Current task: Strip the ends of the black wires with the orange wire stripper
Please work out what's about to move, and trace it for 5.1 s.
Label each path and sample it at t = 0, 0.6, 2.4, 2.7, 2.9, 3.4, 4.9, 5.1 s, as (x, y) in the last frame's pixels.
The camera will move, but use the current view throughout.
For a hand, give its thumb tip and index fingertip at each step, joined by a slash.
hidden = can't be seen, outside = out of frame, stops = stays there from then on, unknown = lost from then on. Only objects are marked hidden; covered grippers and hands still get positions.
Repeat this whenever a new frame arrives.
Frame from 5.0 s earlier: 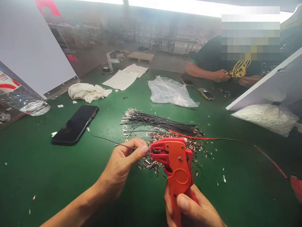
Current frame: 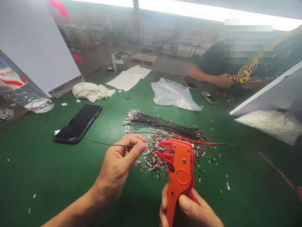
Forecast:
orange wire stripper: (182, 173) (184, 182) hidden (188, 189) (188, 187) (187, 182) (162, 196) (162, 196)
single black wire: (111, 144) (110, 148) (120, 147) (121, 147) (120, 146) (114, 141) (122, 157) (108, 192)
left hand: (148, 143)/(145, 153) (149, 146)/(146, 154) (155, 156)/(148, 164) (154, 155)/(148, 164) (154, 155)/(148, 164) (147, 144)/(142, 154) (162, 166)/(159, 173) (166, 177)/(165, 181)
right hand: (179, 199)/(163, 206) (184, 223)/(164, 224) unknown

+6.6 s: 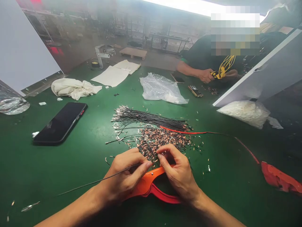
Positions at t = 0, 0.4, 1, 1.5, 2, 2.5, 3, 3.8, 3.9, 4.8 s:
orange wire stripper: (145, 185) (145, 185) (150, 174) (163, 149) (165, 154) (169, 150) (167, 156) (156, 165) (153, 166) (152, 168)
single black wire: (92, 183) (81, 163) (62, 158) (83, 172) (89, 173) (97, 193) (82, 200) (76, 173) (77, 173) (68, 192)
left hand: (149, 161)/(146, 174) (140, 148)/(137, 160) (125, 133)/(128, 146) (136, 150)/(134, 168) (147, 156)/(140, 174) (146, 161)/(141, 180) (127, 160)/(126, 177) (126, 155)/(117, 187) (129, 156)/(118, 189) (134, 162)/(125, 189)
right hand: (161, 155)/(157, 155) (154, 184)/(155, 168) (164, 187)/(160, 174) (175, 186)/(153, 160) (172, 196)/(150, 165) (176, 186)/(154, 157) (169, 195)/(151, 164) (160, 204)/(144, 174) (156, 204)/(142, 178) (152, 180)/(147, 188)

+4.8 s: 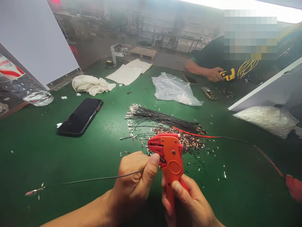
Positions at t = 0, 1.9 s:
orange wire stripper: (173, 166) (186, 169)
single black wire: (97, 179) (126, 140)
left hand: (154, 159)/(147, 183) (149, 133)/(143, 165)
right hand: (172, 178)/(162, 186) (186, 190)/(171, 198)

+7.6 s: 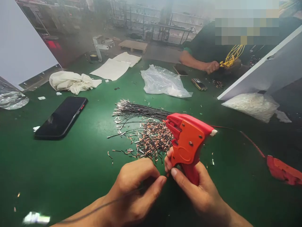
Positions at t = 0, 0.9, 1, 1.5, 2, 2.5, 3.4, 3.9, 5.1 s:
orange wire stripper: (186, 150) (192, 135) (188, 141) (172, 149) (171, 146) (168, 148) (165, 148) (167, 147) (171, 166)
single black wire: (106, 204) (118, 195) (117, 194) (108, 189) (129, 192) (119, 202) (107, 195) (114, 150) (74, 133)
left hand: (159, 176)/(156, 188) (152, 167)/(150, 180) (152, 165)/(150, 176) (155, 166)/(153, 178) (153, 166)/(152, 178) (153, 167)/(152, 178) (154, 164)/(148, 173) (150, 152)/(148, 160) (125, 129)/(125, 138)
right hand: (172, 167)/(168, 159) (180, 153)/(174, 144) (178, 161)/(168, 148) (172, 175)/(160, 163) (170, 173)/(160, 160) (168, 173)/(159, 160) (167, 176)/(155, 164) (166, 174)/(156, 159) (178, 215)/(154, 186)

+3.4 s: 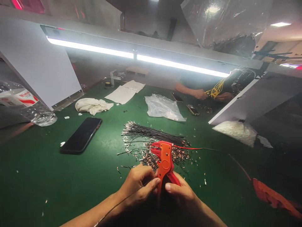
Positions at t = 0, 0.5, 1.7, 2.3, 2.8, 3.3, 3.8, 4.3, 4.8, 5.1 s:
orange wire stripper: (165, 165) (167, 164) (170, 178) (171, 180) (171, 174) (168, 176) (164, 179) (165, 179) (168, 182) (167, 182)
single black wire: (120, 202) (127, 164) (109, 150) (113, 155) (112, 167) (111, 181) (111, 194) (117, 202) (118, 204) (122, 204)
left hand: (157, 178)/(152, 186) (154, 167)/(152, 175) (140, 149)/(138, 155) (139, 150)/(140, 152) (143, 166)/(145, 170) (148, 170)/(146, 184) (148, 171)/(146, 183) (150, 174)/(147, 187) (151, 174)/(147, 188) (152, 176)/(148, 190)
right hand: (167, 186)/(157, 178) (166, 185)/(158, 174) (174, 215)/(158, 194) (176, 217)/(159, 197) (173, 204)/(159, 185) (168, 206)/(156, 189) (164, 208)/(153, 194) (163, 194)/(156, 197) (165, 192)/(157, 199) (164, 193)/(158, 203)

